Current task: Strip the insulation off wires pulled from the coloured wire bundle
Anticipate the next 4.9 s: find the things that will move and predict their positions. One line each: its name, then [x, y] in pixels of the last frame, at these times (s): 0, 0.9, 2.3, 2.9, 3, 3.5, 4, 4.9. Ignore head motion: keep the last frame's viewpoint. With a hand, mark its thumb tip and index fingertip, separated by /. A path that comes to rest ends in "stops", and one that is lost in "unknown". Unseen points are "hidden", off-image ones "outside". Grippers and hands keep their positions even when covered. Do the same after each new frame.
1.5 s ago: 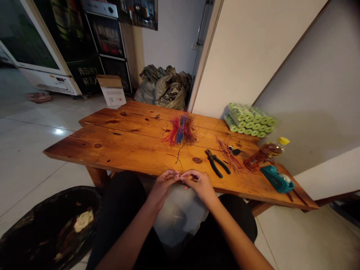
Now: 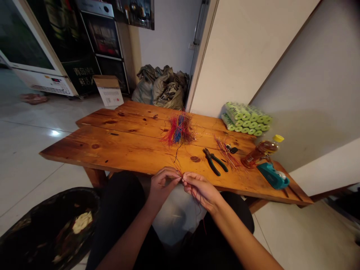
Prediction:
left hand: [180, 179]/[179, 179] [179, 182]/[176, 180] [183, 177]/[179, 175] [173, 169]/[177, 165] [175, 171]/[178, 167] [176, 177]/[176, 172] [177, 173]/[174, 170] [181, 180]/[181, 183]
right hand: [185, 177]/[185, 179] [179, 183]/[180, 183] [186, 177]/[186, 179] [185, 176]/[186, 176] [185, 177]/[185, 177] [179, 181]/[180, 180] [180, 177]/[179, 177] [182, 183]/[183, 183]

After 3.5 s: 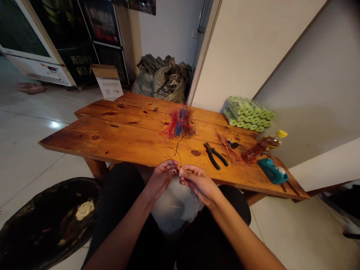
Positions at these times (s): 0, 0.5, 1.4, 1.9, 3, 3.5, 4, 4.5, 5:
twisted red wire: [179, 171] [178, 168] [182, 174] [186, 172] [183, 172] [184, 171] [185, 175] [187, 174] [189, 178]
left hand: [177, 169]/[176, 164] [178, 165]/[175, 162] [182, 172]/[181, 175] [181, 168]/[184, 174] [183, 169]/[182, 171] [182, 169]/[183, 170] [184, 171]/[184, 173] [186, 171]/[186, 173] [183, 169]/[183, 172]
right hand: [180, 172]/[181, 172] [180, 169]/[180, 169] [182, 175]/[183, 175] [187, 171]/[187, 171] [185, 174]/[186, 174] [184, 173]/[186, 179] [186, 176]/[186, 182] [187, 175]/[191, 179] [195, 173]/[192, 178]

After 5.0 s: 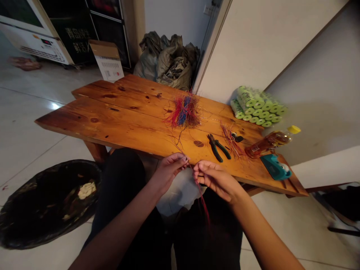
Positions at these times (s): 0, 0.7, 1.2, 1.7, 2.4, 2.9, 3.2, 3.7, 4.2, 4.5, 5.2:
twisted red wire: [193, 168] [191, 164] [189, 162] [190, 161] [193, 164] [191, 162] [191, 164] [192, 164] [191, 164] [191, 161] [196, 168]
right hand: [200, 163]/[196, 169] [193, 169]/[193, 172] [190, 167]/[189, 164] [196, 169]/[190, 164] [196, 159]/[192, 165] [195, 163]/[192, 163] [194, 164]/[193, 166] [193, 169]/[193, 165] [192, 171]/[191, 170] [192, 167]/[188, 166] [199, 171]/[199, 176]

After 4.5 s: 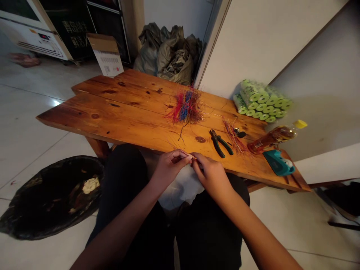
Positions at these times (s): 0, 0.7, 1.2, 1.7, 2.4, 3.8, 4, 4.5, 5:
twisted red wire: [192, 157] [198, 163] [198, 163] [197, 171] [197, 162] [184, 150] [186, 151] [188, 153] [185, 151]
dark green-handled pliers: [219, 142] [219, 142] [219, 142] [219, 142] [219, 142] [198, 175] [195, 174] [197, 175] [190, 173]
left hand: [192, 158]/[191, 160] [190, 158]/[194, 157] [196, 162]/[200, 164] [196, 174]/[196, 178] [198, 164]/[200, 164] [186, 153]/[185, 153] stops
right hand: [193, 163]/[190, 161] [201, 167]/[200, 172] [199, 173]/[200, 171] [194, 179]/[195, 180] [198, 169]/[195, 172] [193, 170]/[192, 175] [191, 169]/[189, 173] [191, 170]/[191, 177] [187, 164]/[185, 171]

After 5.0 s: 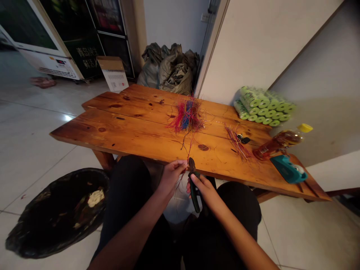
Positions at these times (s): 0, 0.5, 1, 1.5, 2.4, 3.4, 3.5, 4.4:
twisted red wire: [188, 160] [188, 160] [186, 151] [186, 151] [185, 152] [187, 153] stops
dark green-handled pliers: [195, 183] [197, 180] [193, 170] [195, 170] [200, 169] [198, 170] [198, 170] [207, 154]
left hand: [189, 164]/[189, 165] [190, 161]/[190, 161] [188, 154]/[188, 155] [188, 155]/[188, 154] [187, 155]/[186, 155] [189, 158]/[189, 158] [188, 158]/[188, 157] [187, 158]/[186, 155]
right hand: [191, 174]/[190, 181] [193, 170]/[192, 178] [188, 159]/[187, 167] [192, 159]/[189, 167] [197, 156]/[193, 165] [191, 159]/[190, 167] [191, 159]/[191, 168] [200, 153]/[208, 150]

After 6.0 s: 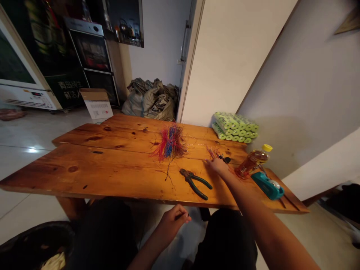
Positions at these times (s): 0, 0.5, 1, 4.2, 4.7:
small bunch of copper and red wires: [217, 159] [219, 162] [224, 166] [106, 144] [102, 153]
left hand: [189, 213]/[186, 218] [193, 218]/[191, 223] [189, 213]/[190, 219] [110, 149]/[109, 151] [155, 157]/[158, 157]
right hand: [208, 159]/[212, 163] [218, 162]/[221, 164] [240, 149]/[236, 153] unknown

